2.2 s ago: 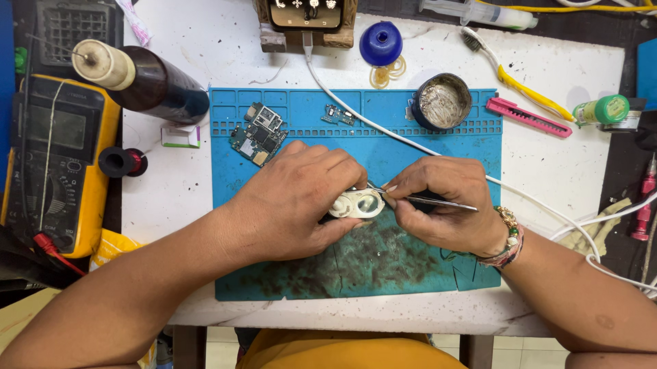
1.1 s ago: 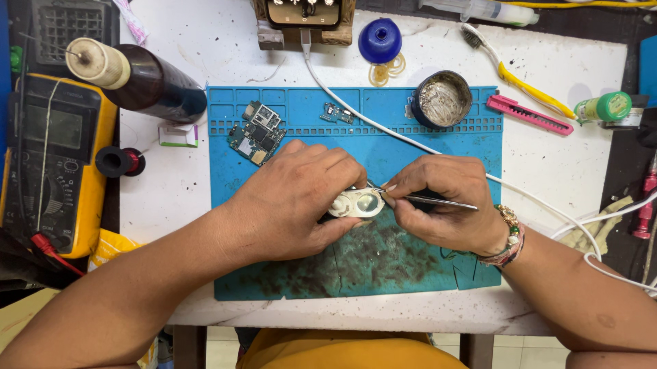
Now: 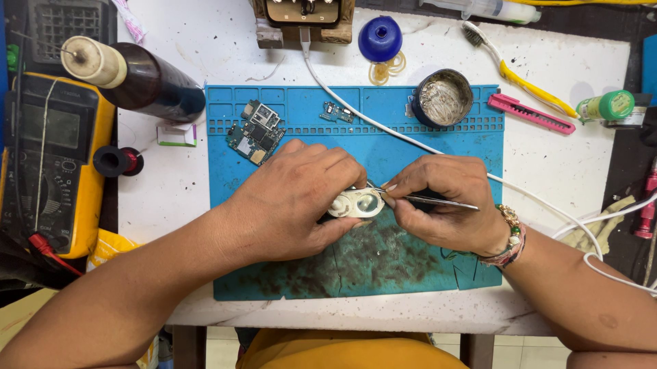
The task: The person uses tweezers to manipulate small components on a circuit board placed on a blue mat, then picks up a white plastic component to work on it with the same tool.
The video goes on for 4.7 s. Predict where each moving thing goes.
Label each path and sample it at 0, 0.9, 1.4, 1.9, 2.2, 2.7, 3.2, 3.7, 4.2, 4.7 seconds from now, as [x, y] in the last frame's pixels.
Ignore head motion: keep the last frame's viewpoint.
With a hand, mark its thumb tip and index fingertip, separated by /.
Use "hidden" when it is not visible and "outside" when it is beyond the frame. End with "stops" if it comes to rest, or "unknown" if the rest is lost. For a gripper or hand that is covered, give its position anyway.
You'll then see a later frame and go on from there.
white plastic magnifying loupe: [356, 203] [355, 203] [356, 203] [356, 203] [355, 203] [355, 202] [355, 203] [354, 205] [353, 205] [350, 187]
left hand: [355, 229]/[357, 192] [354, 229]/[356, 192] [354, 229]/[356, 191] [355, 228]/[355, 192] [356, 228]/[356, 191] [356, 227]/[355, 191] [354, 227]/[355, 191] [355, 228]/[352, 194] [355, 227]/[353, 194] [351, 207]/[345, 173]

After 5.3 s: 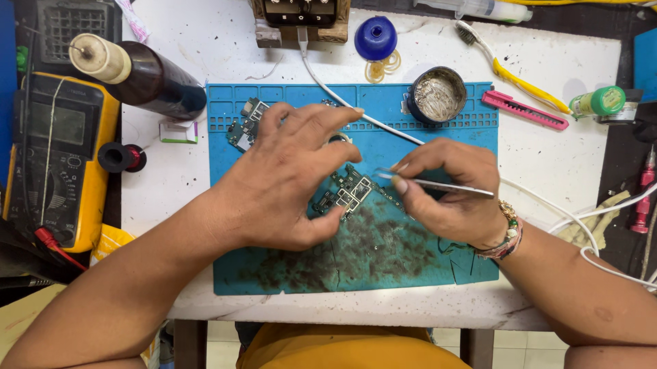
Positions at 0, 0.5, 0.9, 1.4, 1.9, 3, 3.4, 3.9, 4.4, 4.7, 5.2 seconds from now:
metal tweezers: [435, 184] [425, 180] [422, 183] [423, 185] [425, 185] [420, 187] [422, 188] [426, 186] [428, 198] [430, 190] [432, 189]
left hand: [337, 211]/[348, 158] [342, 225]/[337, 172] [334, 228]/[334, 172] [371, 156]/[329, 49] [361, 138]/[312, 49] [351, 101]/[302, 41] [346, 103]/[296, 41] [342, 115]/[301, 65] [342, 225]/[342, 166] [335, 227]/[334, 173] [333, 230]/[330, 175]
right hand: [400, 181]/[405, 172] [389, 179]/[393, 165] [387, 180]/[393, 168] [387, 180]/[395, 170] [387, 181]/[391, 169] [385, 185]/[387, 174] [385, 185]/[389, 173] [388, 182]/[391, 171] [392, 193]/[398, 180] [397, 184]/[400, 176] [394, 183]/[400, 173]

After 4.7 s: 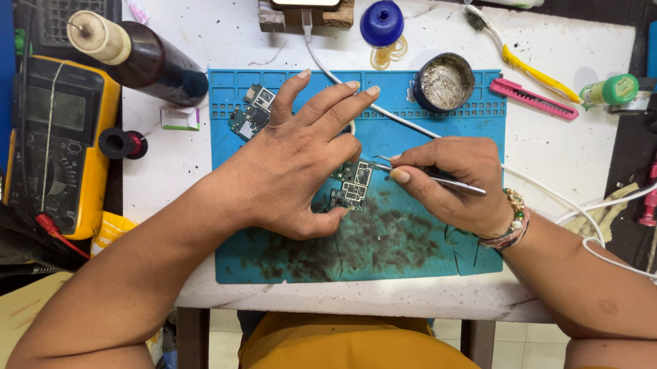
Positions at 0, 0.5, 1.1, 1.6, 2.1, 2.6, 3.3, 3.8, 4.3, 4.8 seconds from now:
metal tweezers: [431, 177] [433, 176] [422, 187] [421, 188] [422, 189] [420, 189] [505, 97] [499, 96] [495, 97] [509, 92]
right hand: [398, 171]/[401, 163] [395, 170]/[400, 159] [387, 189]/[390, 178] [385, 190]/[387, 179] [386, 191]/[388, 180] [384, 191]/[385, 177] [473, 90]/[480, 71] [462, 89]/[469, 73] [460, 90]/[465, 76] [475, 79]/[484, 67]

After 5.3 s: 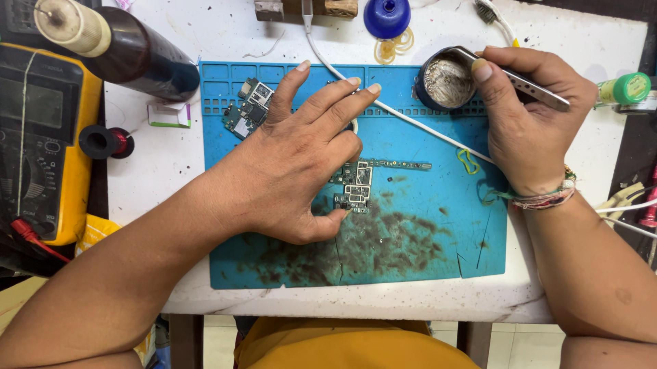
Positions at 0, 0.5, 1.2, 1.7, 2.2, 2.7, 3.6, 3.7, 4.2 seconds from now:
metal tweezers: [513, 79] [501, 80] [535, 85] [499, 95] [487, 101] [492, 100] [485, 121] [485, 123] [440, 164]
right hand: [481, 65]/[489, 52] [473, 72]/[480, 55] [499, 68]/[508, 62] [473, 83]/[475, 75] [468, 88]/[462, 86] [473, 81]/[468, 81] [462, 111]/[460, 114] [463, 115]/[460, 117] [410, 177]/[409, 157]

